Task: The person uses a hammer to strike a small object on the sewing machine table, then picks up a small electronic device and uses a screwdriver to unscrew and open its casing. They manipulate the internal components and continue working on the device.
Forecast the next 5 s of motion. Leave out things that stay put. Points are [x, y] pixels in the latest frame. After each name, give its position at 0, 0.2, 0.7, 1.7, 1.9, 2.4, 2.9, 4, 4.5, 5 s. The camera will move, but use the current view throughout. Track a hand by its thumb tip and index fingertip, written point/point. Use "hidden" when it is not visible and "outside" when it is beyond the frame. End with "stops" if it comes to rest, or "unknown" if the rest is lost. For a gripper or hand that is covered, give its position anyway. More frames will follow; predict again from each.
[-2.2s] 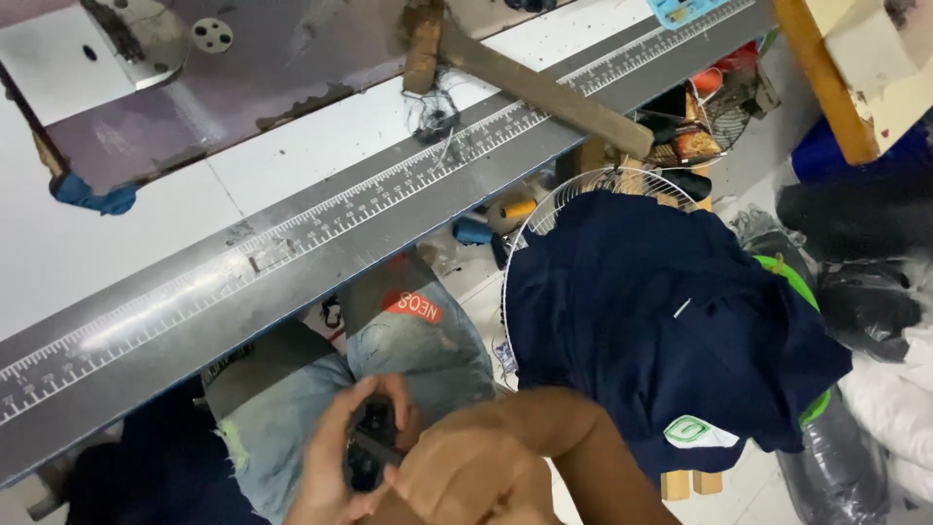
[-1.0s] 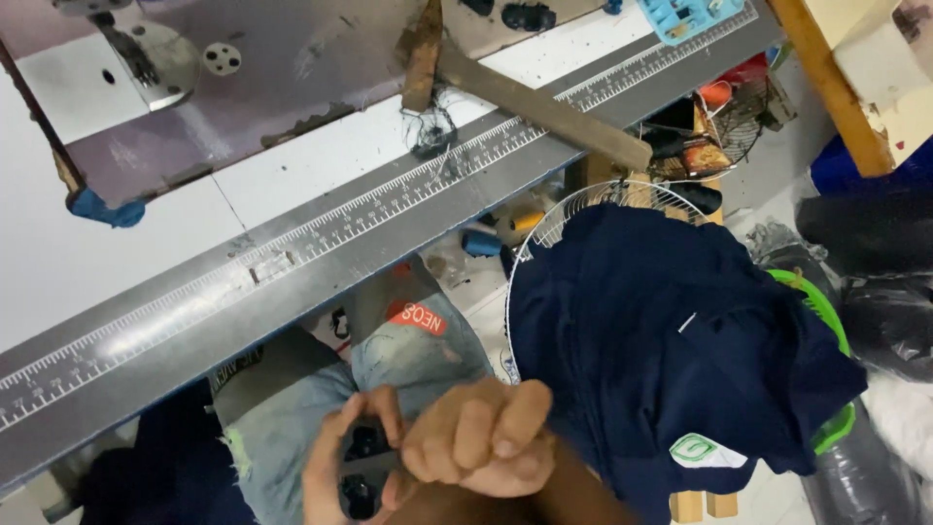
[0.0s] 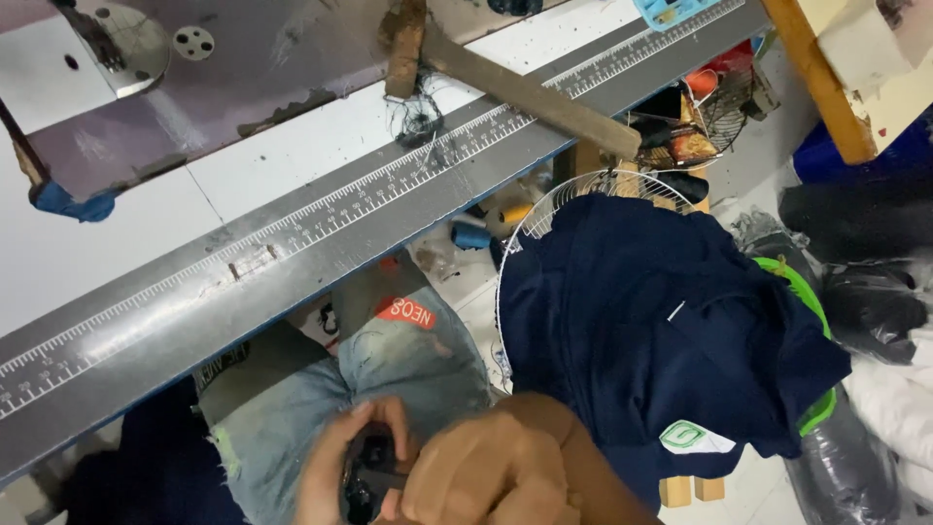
black oval plastic device casing: [367, 474] [367, 473] [329, 452] [326, 449] [332, 437] [320, 437] [308, 436] [355, 392] [355, 387] [350, 385]
metal pliers with yellow handles: [385, 478] [377, 484] [426, 428] [396, 438] [389, 433] [391, 432] [388, 441] [399, 407] [378, 391] [360, 389]
left hand: [364, 408]/[397, 455] [356, 409]/[399, 452] [304, 423]/[368, 397] [306, 406]/[338, 405] [304, 399]/[355, 397] [307, 425]/[324, 383] [282, 435]/[323, 380] [329, 391]/[358, 373] [329, 379]/[355, 367] [324, 379]/[355, 367]
right hand: outside outside [477, 448]/[475, 407] [432, 442]/[408, 424] [429, 435]/[409, 418] [428, 436]/[408, 417] [430, 444]/[407, 427] [437, 431]/[420, 406] [417, 398]/[410, 392] [393, 387]/[398, 388]

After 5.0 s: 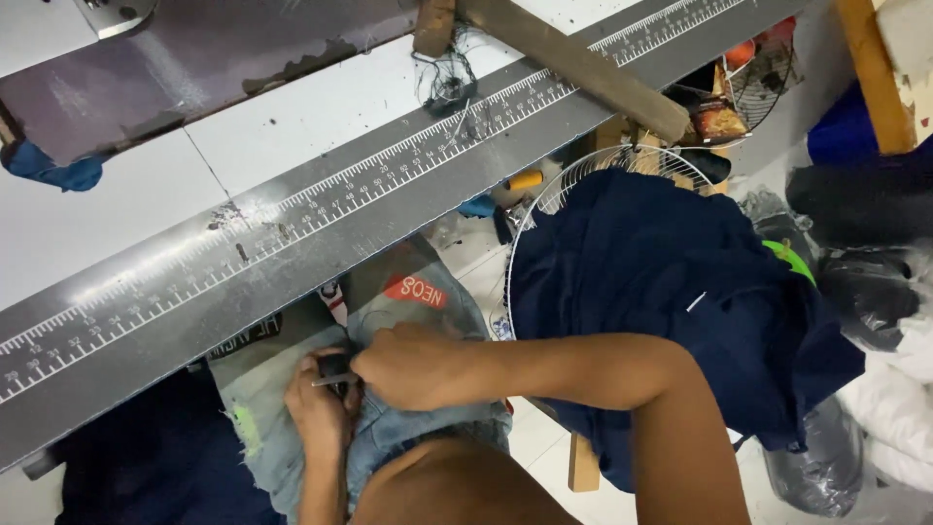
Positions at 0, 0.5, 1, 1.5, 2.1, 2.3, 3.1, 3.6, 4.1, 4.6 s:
black oval plastic device casing: [334, 372] [333, 373] [332, 373] [331, 374] [313, 383] [308, 386] hidden hidden hidden hidden
metal pliers with yellow handles: [343, 379] [341, 378] [339, 376] [338, 375] [325, 380] [320, 382] [376, 383] [317, 329] [330, 343] hidden
left hand: [307, 364]/[340, 353] [332, 367]/[343, 358] [317, 362]/[336, 367] [288, 359]/[338, 349] [301, 357]/[323, 361] [285, 363]/[315, 350] [343, 386]/[334, 368] [347, 375]/[327, 373] [313, 358]/[342, 376] [319, 369]/[332, 371]
right hand: [378, 378]/[383, 379] [347, 391]/[345, 386] [311, 386]/[318, 382] [371, 386]/[373, 383] [301, 386]/[319, 383] [344, 386]/[350, 379] [312, 367]/[351, 384] [288, 337]/[325, 354] [283, 338]/[317, 353] [303, 340]/[316, 340]

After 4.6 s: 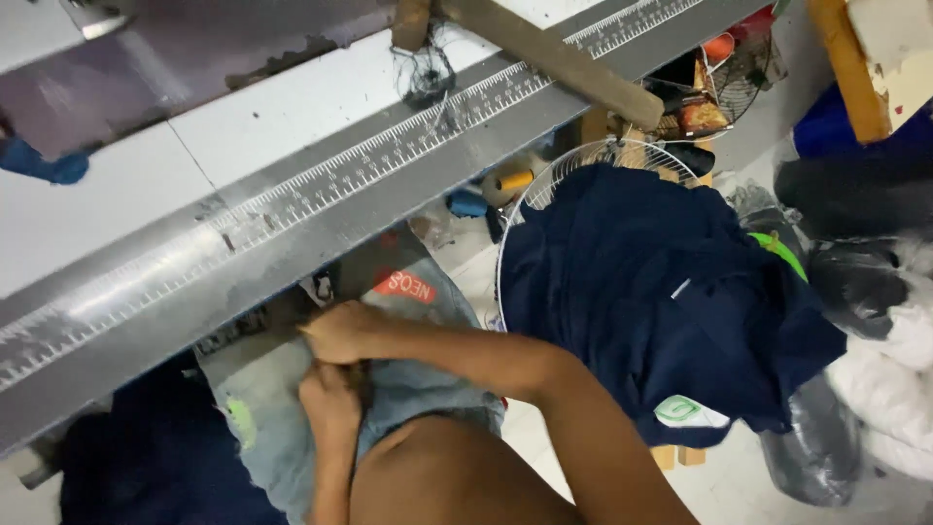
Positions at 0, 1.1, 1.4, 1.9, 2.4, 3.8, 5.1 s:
black oval plastic device casing: hidden [321, 421] [326, 440] [342, 451] [332, 448] [300, 443] [354, 419]
metal pliers with yellow handles: hidden [402, 407] [407, 404] [395, 418] [408, 463] [358, 446] [382, 402]
left hand: [325, 368]/[338, 370] [283, 385]/[344, 379] [300, 400]/[345, 394] [316, 432]/[345, 423] [293, 426]/[349, 400] [265, 435]/[311, 411] [325, 404]/[348, 386]
right hand: [310, 339]/[321, 340] [370, 418]/[407, 418] [376, 408]/[411, 417] [318, 404]/[358, 419] [347, 481]/[384, 478] [294, 444]/[329, 455] [321, 370]/[347, 402]

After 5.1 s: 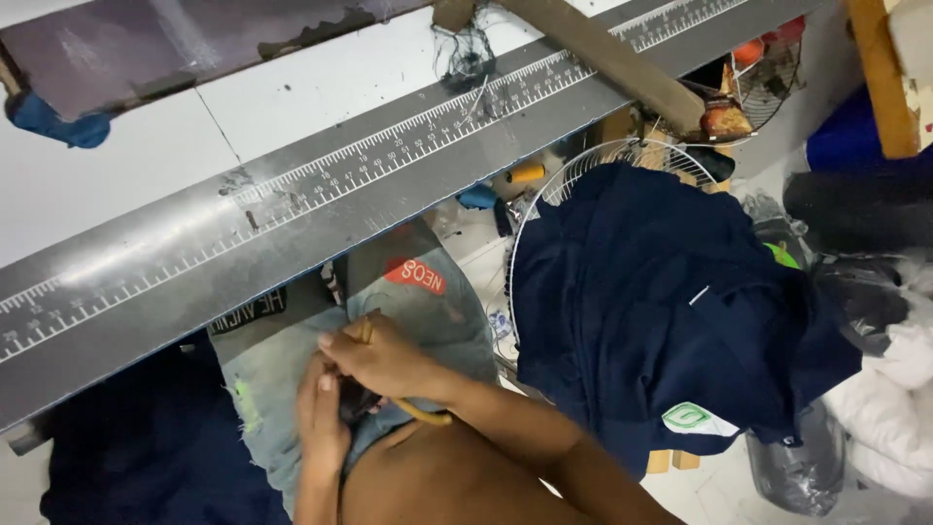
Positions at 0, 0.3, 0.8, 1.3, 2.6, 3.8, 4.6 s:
black oval plastic device casing: [354, 394] [356, 391] [359, 388] hidden [354, 386] [317, 405] [306, 443]
metal pliers with yellow handles: [386, 379] [398, 371] [424, 383] [406, 414] [387, 355] hidden hidden
left hand: [327, 376]/[351, 361] [342, 360]/[359, 345] [327, 363]/[374, 364] [336, 368]/[357, 369] [334, 355]/[357, 329] [275, 400]/[289, 339] [316, 470]/[254, 452]
right hand: [327, 341]/[350, 375] [349, 332]/[359, 360] [399, 344]/[413, 377] [361, 380]/[373, 398] [340, 312]/[356, 346] [401, 356]/[419, 371] [352, 451]/[324, 394]

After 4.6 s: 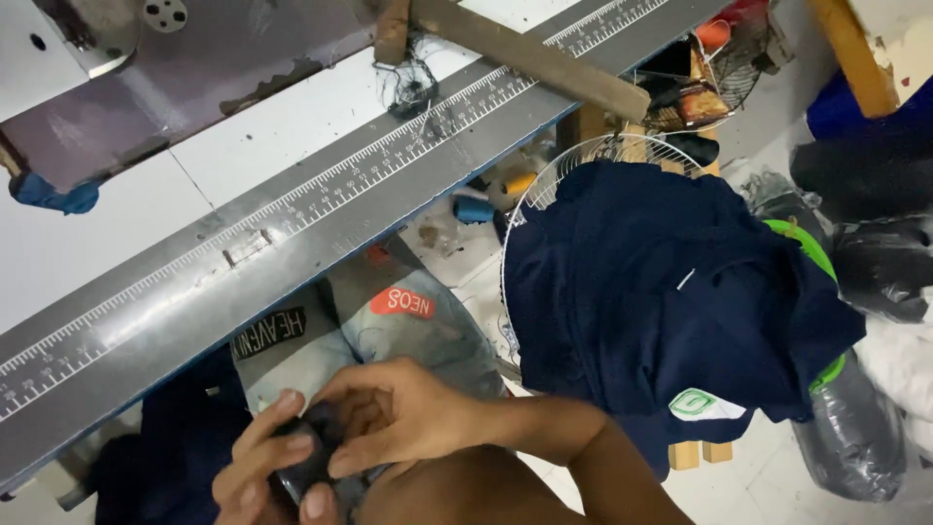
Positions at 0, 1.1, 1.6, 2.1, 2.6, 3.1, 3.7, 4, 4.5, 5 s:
black oval plastic device casing: [302, 464] [273, 479] [276, 471] [278, 463] [273, 472] [267, 469] [275, 463] [281, 468] [245, 479] [109, 381]
black inner module with green circuit board: [327, 432] [326, 414] [340, 407] [338, 415] [329, 412] [325, 411] [326, 406] [336, 403] [345, 386] [344, 362]
left hand: [315, 489]/[251, 476] [331, 455]/[297, 422] [323, 442]/[305, 429] [347, 446]/[290, 404] [330, 446]/[297, 425] [335, 442]/[291, 412] [336, 443]/[281, 408] [349, 439]/[293, 409] [328, 447]/[268, 410] [158, 368]/[81, 332]
right hand: [348, 468]/[318, 418] [358, 439]/[313, 377] [366, 439]/[325, 381] [365, 434]/[329, 389] [361, 423]/[332, 369] [362, 421]/[333, 369] [356, 393]/[301, 383] [378, 374]/[302, 388] [375, 346]/[292, 408] [378, 306]/[289, 396]

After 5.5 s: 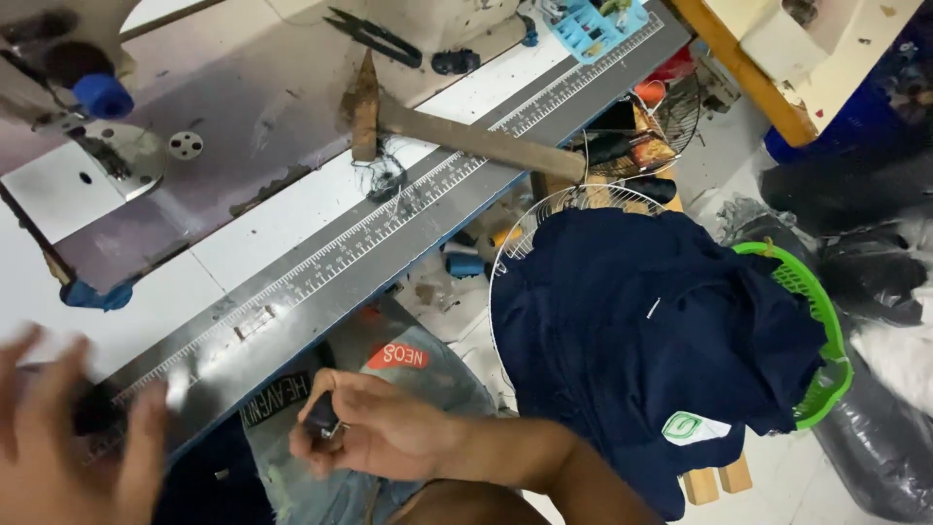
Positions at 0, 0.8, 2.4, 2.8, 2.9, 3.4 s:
black oval plastic device casing: [90, 408] [40, 377] hidden hidden hidden hidden
black inner module with green circuit board: [322, 414] [291, 479] hidden [474, 374] [520, 304] [534, 268]
metal pliers with yellow handles: hidden hidden hidden [538, 274] [544, 245] [602, 221]
left hand: [163, 403]/[93, 359] [218, 475]/[296, 442] unknown
right hand: [344, 396]/[318, 413] [341, 455]/[306, 449] [414, 381]/[412, 379] [553, 254]/[559, 244] [552, 234]/[564, 225] [596, 232]/[621, 208]

